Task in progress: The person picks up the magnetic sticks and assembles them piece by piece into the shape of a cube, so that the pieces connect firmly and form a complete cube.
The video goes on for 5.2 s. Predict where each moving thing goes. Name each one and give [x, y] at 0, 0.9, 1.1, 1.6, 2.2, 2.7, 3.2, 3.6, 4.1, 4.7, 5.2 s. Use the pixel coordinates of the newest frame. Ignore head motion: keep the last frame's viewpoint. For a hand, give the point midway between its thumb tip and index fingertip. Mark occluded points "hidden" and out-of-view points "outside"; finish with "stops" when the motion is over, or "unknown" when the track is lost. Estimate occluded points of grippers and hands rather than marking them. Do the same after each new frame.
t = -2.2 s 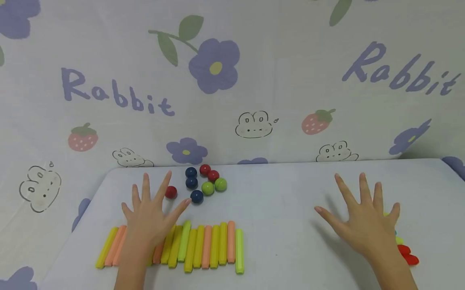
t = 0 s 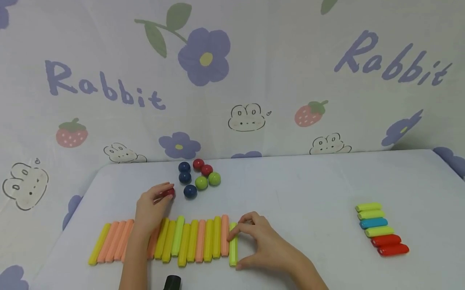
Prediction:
long lime magnetic stick: [233, 245] [243, 240] [244, 229] [244, 213] [243, 218] [247, 214] [257, 204] [262, 201] [265, 194] [266, 189] [265, 187]
red magnetic ball: [169, 193] [180, 188] [194, 186] [225, 192] [229, 192] [235, 187] [252, 175] [278, 176] [294, 185] stops
dark blue magnetic ball: [190, 192] [190, 192] [190, 192] [190, 192] [190, 192] [190, 192] [191, 192] [192, 195] [226, 190] [236, 192] [236, 190]
left hand: [182, 186] [192, 180] [203, 179] [232, 185] [235, 185] [203, 174] [202, 184] [203, 186] [231, 183] [242, 187] [242, 186]
right hand: [235, 244] [244, 232] [245, 222] [247, 208] [244, 210] [248, 205] [255, 198] [261, 194] [265, 190] [283, 176] [291, 174]

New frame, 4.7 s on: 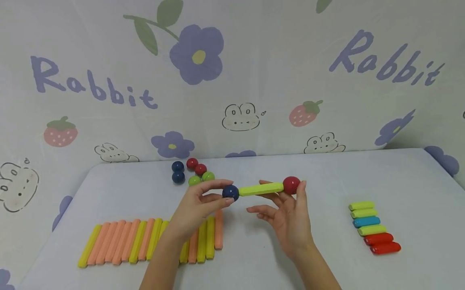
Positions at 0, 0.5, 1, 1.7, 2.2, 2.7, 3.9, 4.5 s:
long lime magnetic stick: [261, 189] [260, 187] [261, 189] [266, 186] [266, 192] [266, 194] [269, 198] [268, 199]
red magnetic ball: [291, 185] [289, 184] [287, 188] [291, 185] [290, 190] [290, 194] [291, 208] [291, 212]
dark blue magnetic ball: [230, 193] [230, 190] [235, 191] [242, 187] [241, 192] [241, 194] [246, 187] [248, 186]
long peach magnetic stick: [219, 230] [219, 230] [219, 230] [219, 230] [219, 230] [221, 230] [233, 219] [236, 205]
left hand: [237, 187] [237, 186] [239, 186] [243, 185] [235, 184] [226, 203] [243, 205] [243, 197]
right hand: [277, 176] [285, 174] [291, 181] [293, 184] [293, 185] [289, 188] [285, 201] [278, 203]

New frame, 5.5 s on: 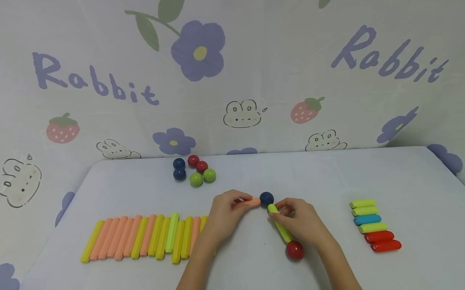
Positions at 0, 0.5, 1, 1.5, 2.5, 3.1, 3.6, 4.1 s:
long lime magnetic stick: [280, 223] [286, 217] [287, 215] [290, 215] [294, 225] [295, 224] [297, 228] [299, 241]
red magnetic ball: [294, 251] [297, 243] [296, 243] [299, 242] [300, 256] [301, 254] [300, 260] [300, 273]
dark blue magnetic ball: [267, 199] [276, 192] [279, 191] [281, 190] [289, 194] [291, 193] [295, 198] [298, 209]
long peach magnetic stick: [249, 203] [253, 195] [255, 193] [258, 192] [265, 196] [265, 195] [269, 197] [272, 205]
green magnetic ball: [196, 180] [196, 180] [198, 179] [209, 188] [239, 196] [241, 196] [244, 195] [246, 199]
left hand: [256, 196] [240, 186] [209, 175] [218, 183] [245, 191] [245, 191] [249, 191] [250, 193]
right hand: [273, 207] [280, 199] [282, 198] [284, 197] [284, 190] [286, 187] [287, 192] [282, 203]

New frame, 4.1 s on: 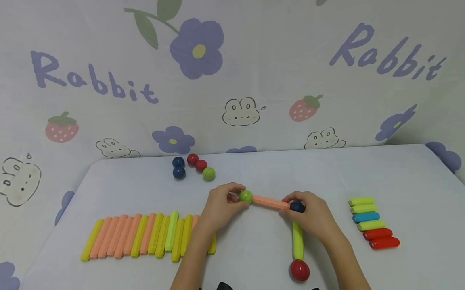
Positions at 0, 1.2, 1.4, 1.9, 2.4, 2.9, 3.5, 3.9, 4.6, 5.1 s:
long lime magnetic stick: [298, 238] [287, 223] [287, 223] [286, 223] [281, 230] [280, 235] [280, 228] stops
red magnetic ball: [299, 271] [265, 240] [265, 239] [264, 240] [258, 246] [259, 256] [255, 239] stops
dark blue magnetic ball: [297, 207] [306, 203] [306, 203] [306, 202] [301, 208] hidden hidden hidden [301, 219] [302, 222]
long peach magnetic stick: [271, 203] [288, 188] [288, 188] [288, 188] [282, 193] [279, 196] [289, 193] stops
green magnetic ball: [246, 197] [272, 171] [272, 171] [271, 171] [266, 175] [261, 180] [277, 174] stops
long yellow magnetic stick: [212, 243] [211, 232] [215, 230] [227, 207] [237, 189] [241, 188] [255, 180] stops
green magnetic ball: [209, 174] [209, 174] [209, 174] [209, 174] [209, 174] [209, 174] [209, 174] [209, 174] [192, 172] [207, 184]
left hand: [250, 192] [222, 214] [224, 211] [228, 201] [238, 191] [242, 188] [236, 183] [221, 171] [204, 167] [218, 180]
right hand: [281, 201] [294, 193] [293, 193] [293, 193] [288, 198] [285, 201] [293, 200] stops

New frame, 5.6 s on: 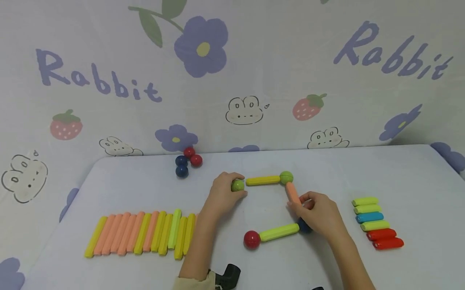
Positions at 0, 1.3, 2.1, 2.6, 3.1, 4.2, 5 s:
red magnetic ball: [252, 240] [254, 245] [250, 233] [250, 233] [250, 233] [250, 233] [244, 230]
green magnetic ball: [238, 185] [242, 185] [248, 185] [248, 185] [248, 185] [248, 185] [246, 181]
long yellow magnetic stick: [206, 236] [206, 236] [206, 236] [206, 236] [219, 230] [245, 207] [245, 204]
left hand: [247, 183] [255, 182] [244, 178] [216, 197] [228, 221] [246, 189] [247, 188]

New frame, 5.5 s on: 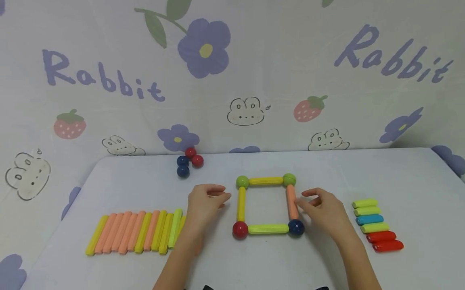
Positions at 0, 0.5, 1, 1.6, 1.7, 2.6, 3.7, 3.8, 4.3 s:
long peach magnetic stick: [199, 244] [199, 244] [198, 235] [201, 233] [201, 233] [216, 231] [220, 210] [221, 210] [240, 203]
short lime magnetic stick: [365, 204] [366, 203] [366, 203] [349, 195] [345, 194] [324, 194] [279, 202] [272, 206] [272, 205]
left hand: [231, 188] [213, 206] [217, 219] [216, 213] [212, 212] [221, 219] [222, 201] [224, 200] [242, 192]
right hand: [298, 192] [340, 184] [354, 193] [336, 188] [333, 188] [312, 188] [269, 198] [263, 202] [264, 202]

